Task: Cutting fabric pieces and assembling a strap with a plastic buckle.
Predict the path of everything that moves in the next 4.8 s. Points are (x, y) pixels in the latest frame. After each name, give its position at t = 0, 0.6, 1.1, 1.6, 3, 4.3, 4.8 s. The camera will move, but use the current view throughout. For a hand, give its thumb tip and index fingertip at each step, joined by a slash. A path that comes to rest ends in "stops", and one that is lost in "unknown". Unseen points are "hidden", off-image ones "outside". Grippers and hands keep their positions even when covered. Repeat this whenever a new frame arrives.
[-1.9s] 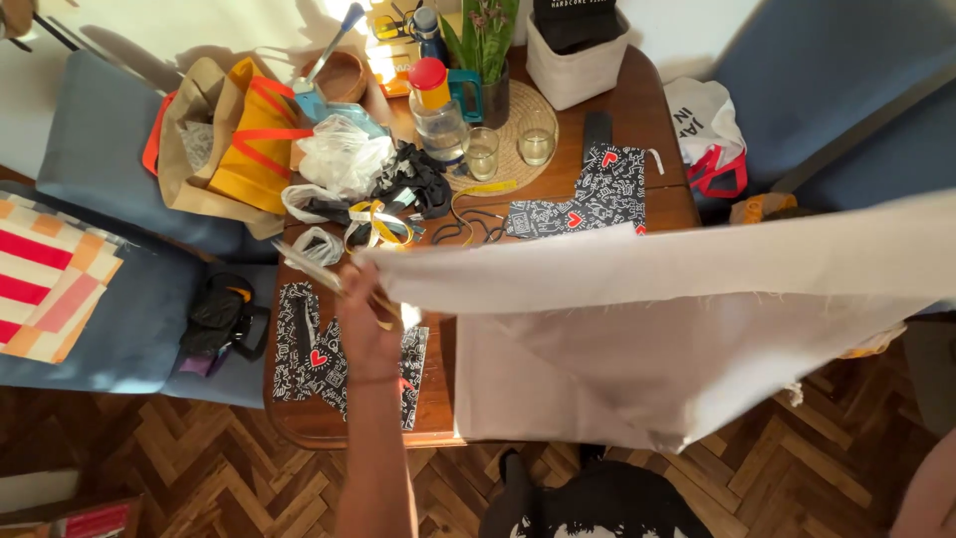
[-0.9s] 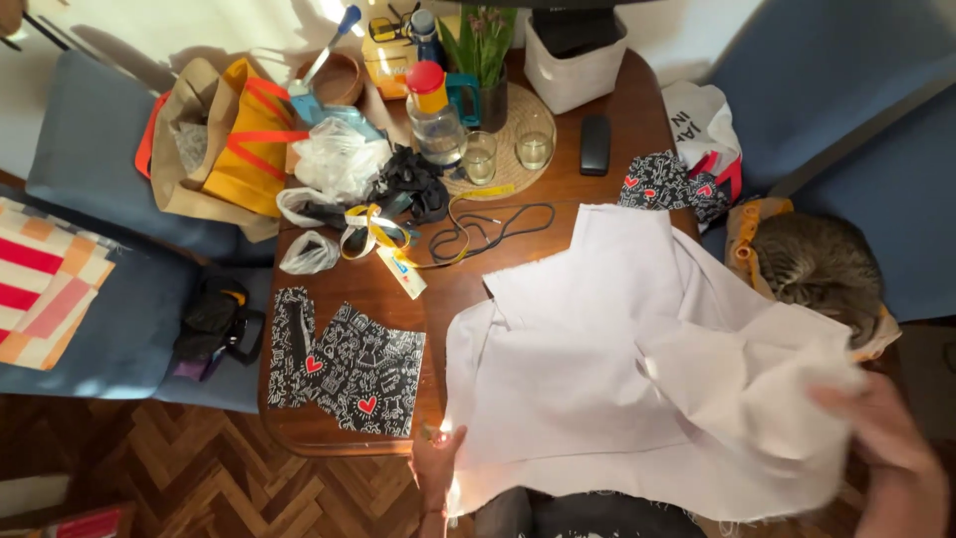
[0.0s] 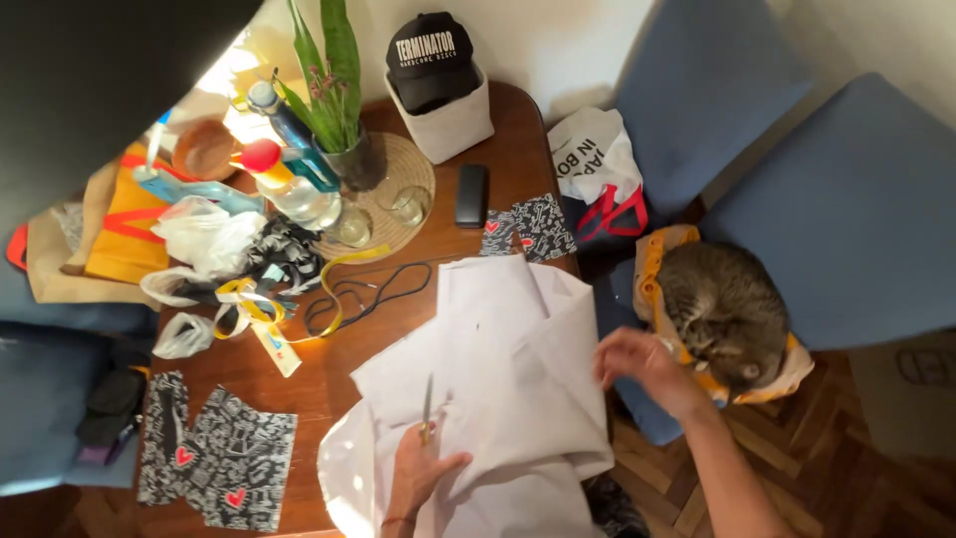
large white fabric sheet: (485, 396) (481, 392) (481, 392) (490, 411) (449, 341) (515, 332) (469, 325)
gold-handled scissors: (426, 420) (432, 452) (435, 458) (355, 425) (354, 508) (381, 428) (413, 456)
black doodle-print fabric with two hearts: (530, 229) (539, 188) (504, 147) (505, 158) hidden hidden hidden
left hand: (470, 458)/(433, 425) (484, 470)/(432, 439) (485, 474)/(431, 446) (411, 404)/(377, 422) (385, 480)/(374, 494) (400, 474)/(364, 426) (438, 481)/(404, 455)
right hand: (601, 359)/(594, 359) (503, 237)/(503, 220) (499, 190)/(500, 181) (561, 337)/(561, 291) (520, 383)/(512, 383) (684, 296)/(715, 254) (375, 345)/(398, 308)

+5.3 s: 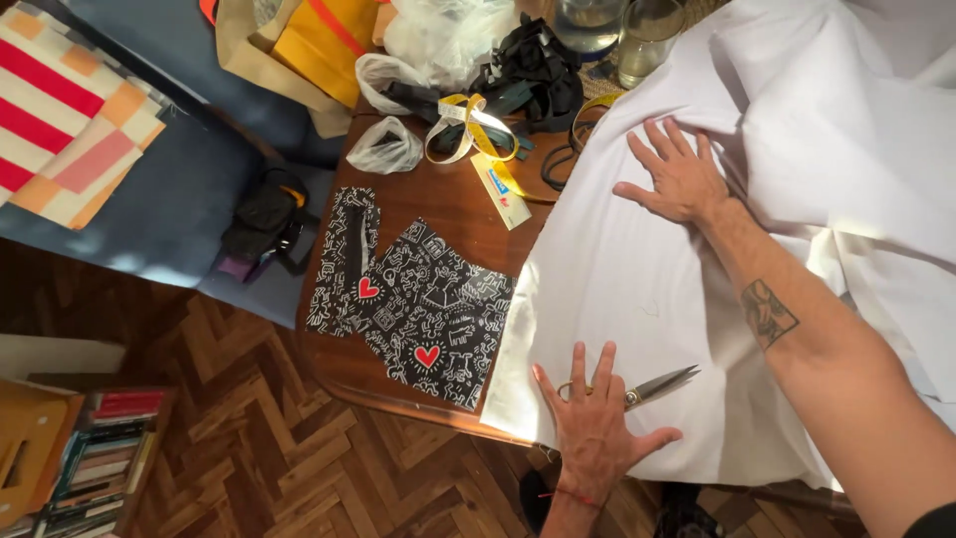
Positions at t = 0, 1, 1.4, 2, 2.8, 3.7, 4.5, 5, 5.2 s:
large white fabric sheet: (739, 247) (792, 275) (781, 269) (787, 275) (736, 278) stops
gold-handled scissors: (639, 393) (602, 271) (606, 290) (584, 264) outside outside (338, 448) (334, 463) (340, 469)
left hand: (682, 436)/(616, 386) (626, 296)/(578, 275) (631, 304)/(586, 293) (609, 283)/(562, 271) outside outside (394, 379)/(418, 340) (416, 340)/(411, 304) (430, 322)/(421, 284)
right hand: (615, 186)/(630, 136) (760, 382)/(780, 355) (684, 310)/(724, 263) (683, 357)/(729, 311) outside outside (284, 490)/(299, 511) (282, 506)/(297, 531) (285, 514)/(296, 537)

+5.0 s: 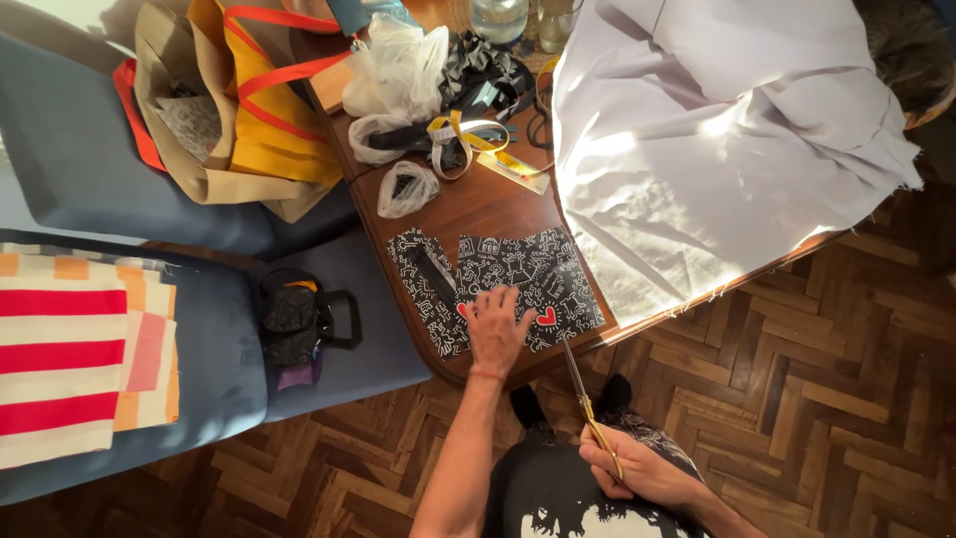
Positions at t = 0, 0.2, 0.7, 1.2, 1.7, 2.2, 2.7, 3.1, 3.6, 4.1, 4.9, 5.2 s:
gold-handled scissors: (586, 403) (591, 405) (609, 409) (738, 360) (798, 351) (741, 361) (723, 366) (713, 367) (716, 368) (717, 368) (726, 352) (739, 343)
small black doodle-print fabric square with a heart: (556, 302) (556, 302) (544, 291) (546, 299) (646, 264) (647, 266) (643, 262) (639, 265) (639, 266) (642, 264) (647, 263) (654, 262)
left hand: (537, 310)/(514, 289) (530, 295)/(505, 273) (511, 281)/(509, 281) (501, 296)/(498, 288) (615, 254)/(604, 241) (620, 263)/(612, 241) (663, 279)/(645, 239) (675, 294)/(661, 248) (677, 295)/(661, 249) (679, 291)/(665, 247) (686, 292)/(672, 248) (641, 247)/(626, 219)
right hand: (580, 450)/(598, 459) (589, 451)/(598, 465) (604, 444)/(606, 456) (695, 385)/(712, 399) (788, 384)/(780, 398) (742, 388)/(734, 406) (722, 391)/(716, 407) (714, 394)/(708, 410) (714, 393)/(712, 410) (718, 393)/(714, 409) (736, 376)/(724, 395) (751, 368)/(738, 389)

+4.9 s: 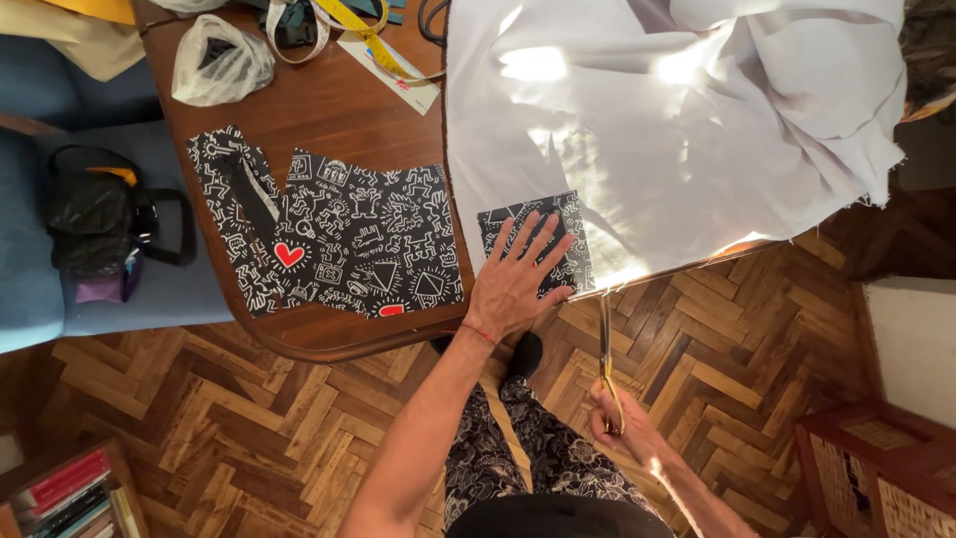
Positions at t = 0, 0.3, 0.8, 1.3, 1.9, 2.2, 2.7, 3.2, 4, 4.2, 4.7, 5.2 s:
gold-handled scissors: (606, 362) (622, 357) (607, 354) (608, 354) (602, 339) (603, 333) (603, 332) (605, 324) (604, 313) (603, 310) (603, 296) (604, 293)
left hand: (575, 291)/(572, 233) (523, 229)/(518, 184) (581, 270)/(571, 216) stops
right hand: (606, 394)/(590, 408) (624, 390)/(605, 406) (617, 389)/(602, 407) (620, 395)/(605, 411) (603, 373)/(595, 384) (606, 367)/(598, 382) (604, 367)/(603, 385) (617, 356)/(602, 375) (612, 340)/(600, 362) (610, 336)/(603, 363) (609, 323)/(603, 347) (608, 317)/(599, 342)

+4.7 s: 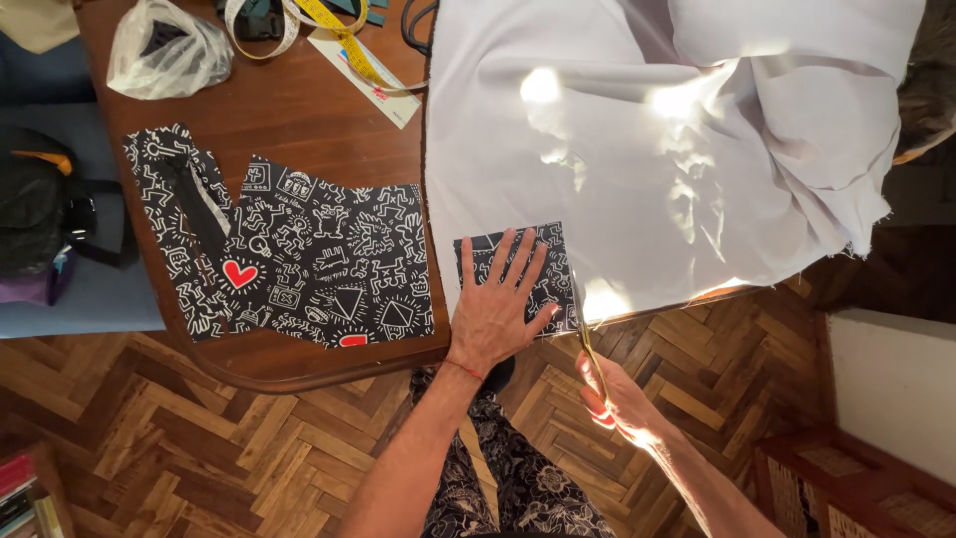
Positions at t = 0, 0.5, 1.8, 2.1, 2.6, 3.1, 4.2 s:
gold-handled scissors: (584, 332) (585, 328) (579, 290) (576, 281) (578, 268) (617, 266) (621, 208)
left hand: (561, 306)/(545, 242) (561, 306)/(546, 243) (556, 301)/(549, 242) (558, 299)/(550, 242) (557, 299)/(548, 241) (560, 296)/(548, 235) (552, 230)/(495, 233)
right hand: (588, 362)/(581, 384) (588, 356)/(577, 379) (572, 310)/(562, 335) (567, 296)/(561, 328) (574, 279)/(572, 315) (625, 287)/(638, 305) (647, 215)/(671, 224)

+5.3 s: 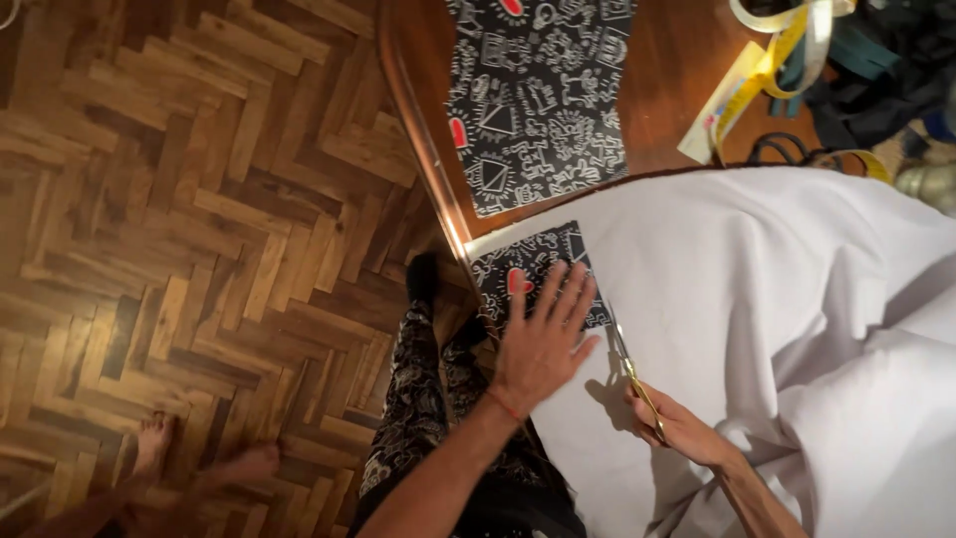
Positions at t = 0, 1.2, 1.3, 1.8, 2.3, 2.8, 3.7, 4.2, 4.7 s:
gold-handled scissors: (629, 369) (632, 363) (631, 367) (629, 362) (628, 364) (625, 354) (619, 337) (617, 328) (613, 311)
left hand: (605, 339)/(597, 276) (592, 317)/(586, 271) (594, 315)/(585, 265) (594, 309)/(573, 255) (593, 308)/(573, 255) stops
right hand: (629, 400)/(632, 413) (635, 394)/(640, 411) (636, 396)/(640, 413) (631, 397)/(639, 410) (624, 395)/(631, 409) (624, 388)/(634, 402) (619, 370)/(624, 385) (608, 355)/(627, 373) (609, 339)/(625, 361)

